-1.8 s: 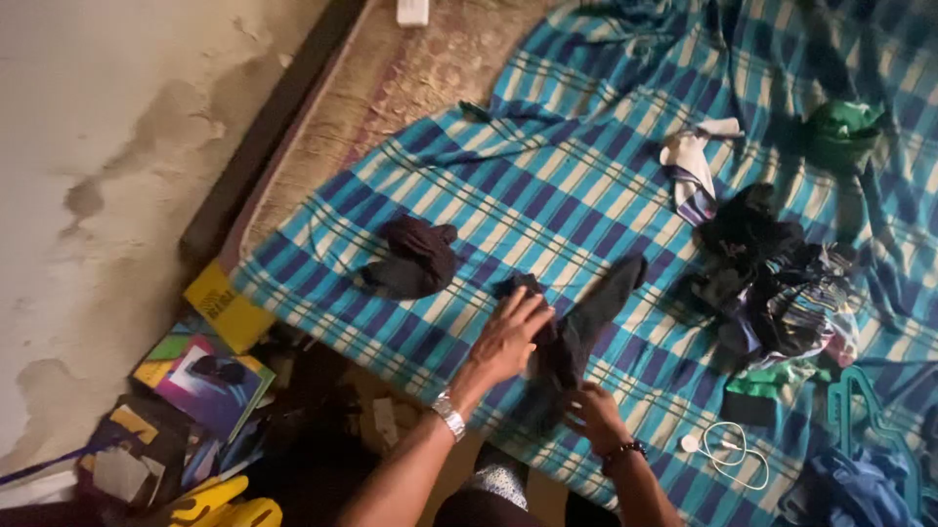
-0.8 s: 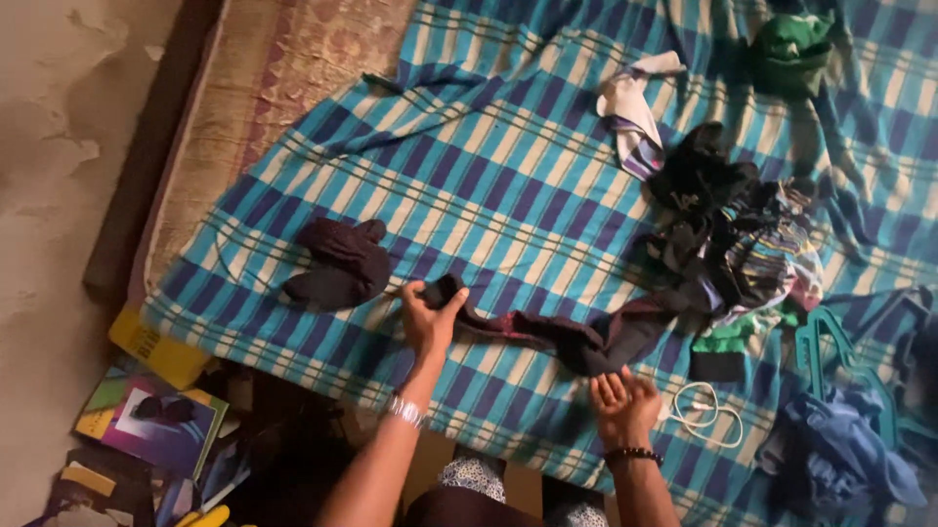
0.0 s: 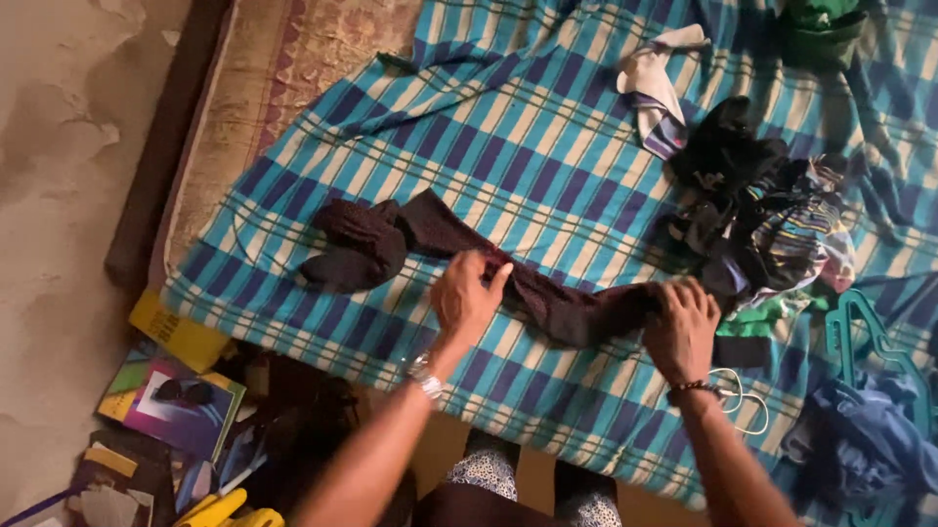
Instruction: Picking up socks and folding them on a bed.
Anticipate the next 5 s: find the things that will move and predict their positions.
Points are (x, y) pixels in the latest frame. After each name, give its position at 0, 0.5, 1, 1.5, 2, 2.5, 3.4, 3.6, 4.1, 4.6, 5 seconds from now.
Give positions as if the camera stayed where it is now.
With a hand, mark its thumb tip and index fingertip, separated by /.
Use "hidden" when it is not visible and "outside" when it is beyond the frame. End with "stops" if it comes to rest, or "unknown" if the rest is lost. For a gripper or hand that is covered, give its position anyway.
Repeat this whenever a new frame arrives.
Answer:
dark maroon sock: (539, 296) (541, 303) (528, 280) (493, 265) (464, 268) stops
dark maroon sock: (355, 246) (355, 246) (355, 246) (353, 244) (457, 364) (570, 335) (566, 284) (585, 275) (600, 287) (574, 242) (523, 280)
left hand: (506, 263)/(483, 265) (447, 225)/(441, 234) (439, 194)/(419, 173) (378, 290)/(341, 244) (417, 394)/(430, 371) (451, 392)/(438, 354) (480, 333)/(458, 295) (477, 338)/(465, 322) (461, 372)/(454, 354) (482, 341)/(480, 314) (472, 323)/(467, 317)
right hand: (656, 309)/(663, 280) (658, 360)/(658, 347) (623, 356)/(623, 360) (581, 321)/(622, 317) (516, 310)/(492, 295) (660, 333)/(658, 316) (645, 257)/(654, 237) (672, 221)/(677, 219) (766, 230)/(767, 210) (756, 210)/(766, 200) (493, 360)/(485, 335)

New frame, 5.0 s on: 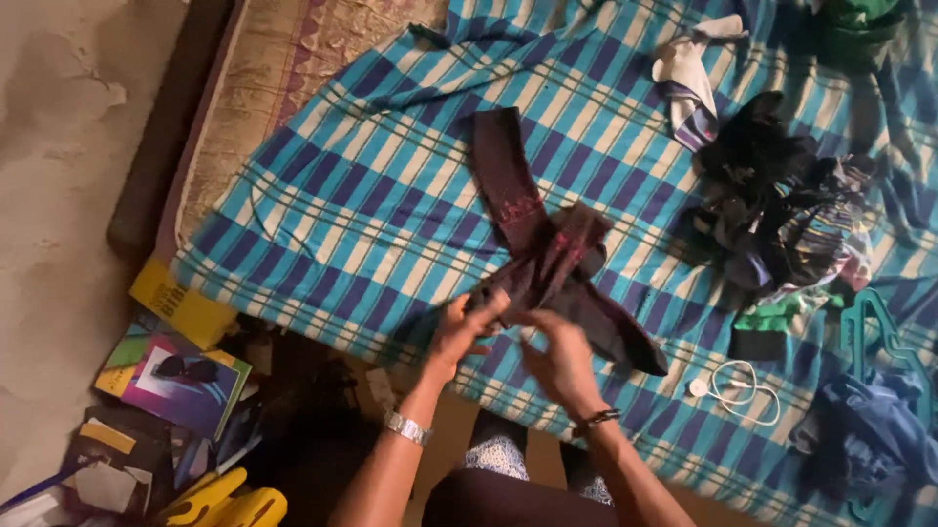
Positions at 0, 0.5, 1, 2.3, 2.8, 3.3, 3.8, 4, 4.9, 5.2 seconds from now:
dark maroon sock: (525, 224) (525, 224) (525, 224) (525, 224) (600, 252) (613, 235) (590, 197) (584, 205) (565, 205) (555, 206)
dark maroon sock: (554, 263) (552, 258) (541, 270) (447, 266) (420, 272) stops
left hand: (501, 304)/(491, 299) (508, 295)/(490, 289) (468, 302)/(456, 303) (384, 279)/(345, 274) (519, 169)/(496, 151) (538, 177)/(529, 174) (570, 148)/(530, 135) (574, 153)/(552, 144) (513, 172)/(493, 166) (494, 187)/(475, 176)
right hand: (523, 342)/(516, 317) (584, 254)/(603, 230) (615, 240)/(612, 243) (532, 271)/(535, 255) (706, 367)/(713, 371) (672, 272)/(676, 260) (623, 246)/(639, 243) (618, 266)/(627, 275) (613, 236)/(609, 243) (616, 230)/(621, 230)

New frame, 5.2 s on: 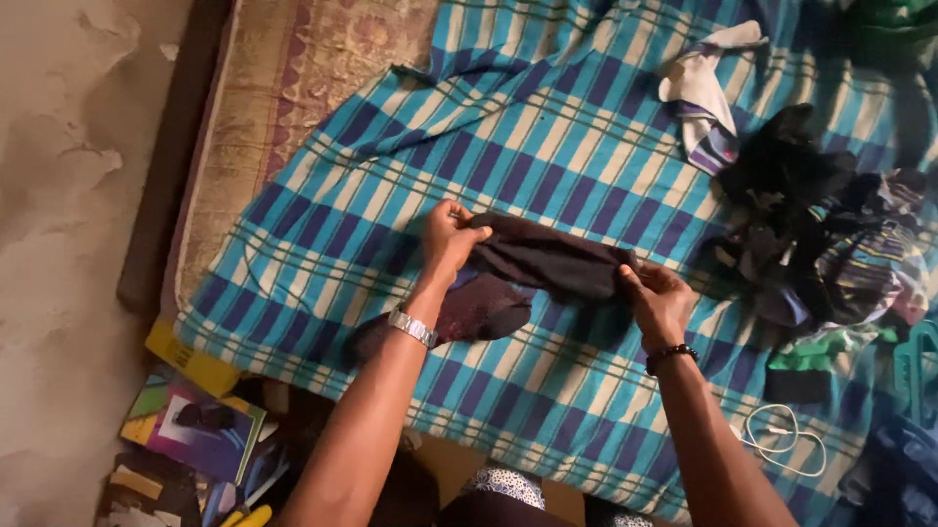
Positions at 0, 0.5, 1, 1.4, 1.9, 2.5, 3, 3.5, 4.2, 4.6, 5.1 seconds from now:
dark maroon sock: (551, 259) (548, 260) (548, 260) (548, 260) (540, 250) (542, 245) (518, 228) (518, 226) (514, 224) (512, 236) (538, 235)
dark maroon sock: (472, 309) (470, 312) (557, 410) (594, 340) (583, 325) (606, 300) (523, 332) (510, 319) (503, 312) (510, 312) (485, 341)
left hand: (490, 229)/(470, 218) (453, 326)/(437, 294) (533, 460)/(526, 399) (585, 364)/(572, 354) (587, 325)/(581, 318) (591, 296)/(592, 260) (538, 251)/(536, 240) (511, 237)/(477, 217) (501, 225)/(481, 212) (492, 241)/(483, 230) (542, 262)/(543, 254)
right hand: (625, 269)/(632, 266) (502, 308)/(506, 312) (593, 401)/(582, 378) (604, 297)/(611, 280) (608, 263)/(623, 254) (615, 276)/(634, 276) (534, 272)/(539, 247) (531, 270)/(528, 243) (518, 258)/(524, 232) (525, 248)/(540, 237) (539, 254)/(540, 228)

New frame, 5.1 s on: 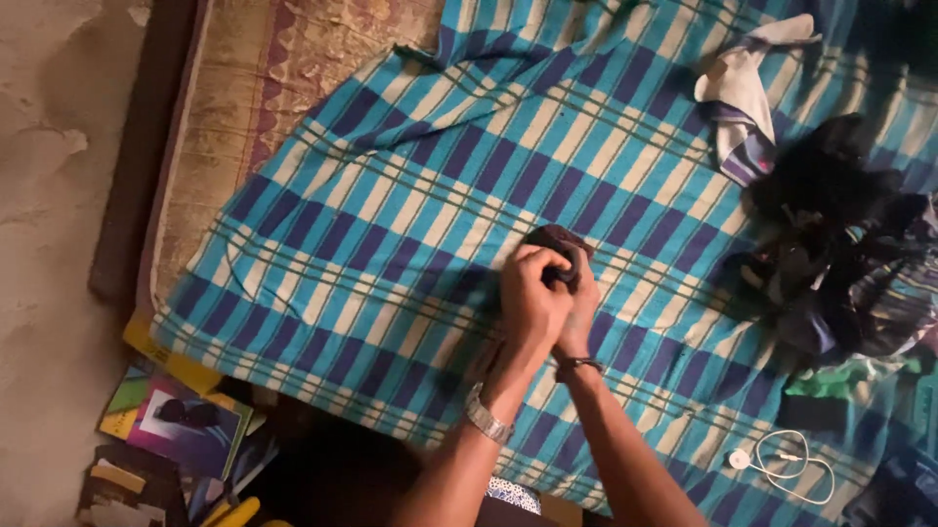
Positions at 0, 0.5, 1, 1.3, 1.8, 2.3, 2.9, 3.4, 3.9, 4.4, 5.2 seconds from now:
dark maroon sock: (557, 249) (569, 248) (571, 256) (599, 280) (623, 292) (571, 389) (557, 401) (574, 361) (567, 385) (521, 330) (543, 365)
dark maroon sock: (491, 359) (488, 349) (532, 329) (544, 343) (569, 370) (560, 453) (543, 442) (548, 406) (553, 419) (535, 396) (549, 398)
left hand: (557, 277)/(560, 268) (552, 266)/(543, 247) (558, 274)/(546, 254) (574, 300)/(567, 264) (562, 375)/(540, 348) (562, 436)/(575, 408) (537, 432)/(528, 375) (540, 432)/(541, 414) (538, 455)/(503, 365) (529, 332)/(513, 315) (540, 394)/(533, 348)
right hand: (554, 266)/(557, 238) (566, 273)/(589, 252) (584, 276)/(591, 262) (591, 298)/(592, 264) (622, 311)/(632, 271) (578, 394)/(571, 365) (552, 446)/(564, 374) (586, 356)/(577, 347) (594, 357)/(564, 351) (563, 389)/(556, 379) (561, 398)/(573, 391)

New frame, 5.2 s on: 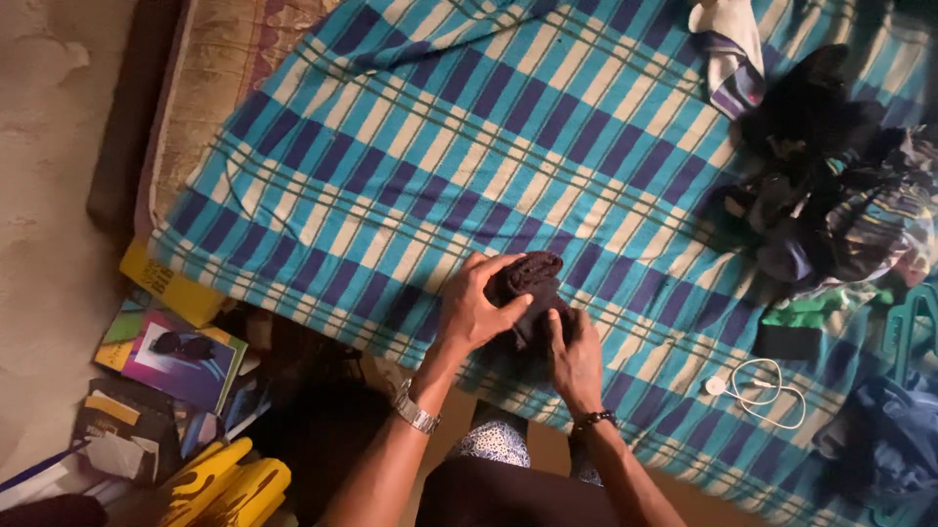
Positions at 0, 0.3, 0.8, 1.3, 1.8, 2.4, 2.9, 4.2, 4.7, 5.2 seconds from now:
dark maroon sock: (532, 278) (528, 289) (530, 296) (538, 303) (538, 304) (542, 299) (543, 301) (529, 291) (519, 299) (499, 291)
dark maroon sock: (536, 310) (534, 316) (540, 323) (551, 340) (543, 336) (541, 328) (554, 334) (529, 297) (519, 304) (498, 294)
left hand: (528, 298)/(522, 255) (526, 300)/(518, 265) (534, 310)/(522, 277) (544, 325)/(534, 294) (534, 316)/(532, 304) (533, 300)/(531, 305) (535, 317)/(529, 303) (521, 322)/(517, 305) (527, 320)/(487, 283) (510, 300)/(495, 268)
right hand: (549, 315)/(561, 314) (532, 325)/(539, 326) (532, 335)/(527, 345) (570, 346)/(574, 339) (552, 331)/(571, 339) (556, 324)/(570, 339) (561, 351)/(570, 340) (549, 300)/(560, 286) (546, 299)/(548, 285) (503, 275)/(511, 259)

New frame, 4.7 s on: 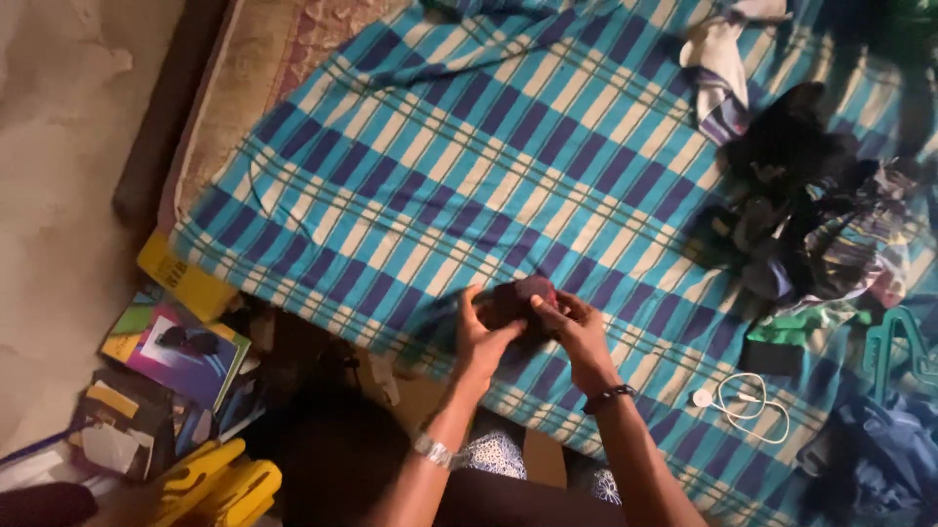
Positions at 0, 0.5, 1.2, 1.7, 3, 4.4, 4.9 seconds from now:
dark maroon sock: (516, 303) (497, 294) (434, 171) stops
dark maroon sock: (516, 307) (497, 297) (434, 171) stops
black sock with white logo: (784, 149) (784, 149) (818, 147) (679, 314) (580, 259) (603, 279) (603, 279)
black sock with white logo: (799, 105) (799, 105) (799, 105) (799, 105) (795, 140) (697, 360) (658, 380)
left hand: (522, 322)/(486, 287) (508, 300)/(495, 271) (419, 195)/(425, 231) (743, 346)/(691, 249) (532, 306)/(519, 295) (621, 372)/(607, 365) (665, 418)/(647, 411)
right hand: (541, 303)/(544, 291) (502, 278)/(510, 265) (774, 179)/(828, 135) (747, 333)/(749, 292) (723, 207)/(760, 184) (798, 351)/(782, 332) (675, 395)/(653, 399)

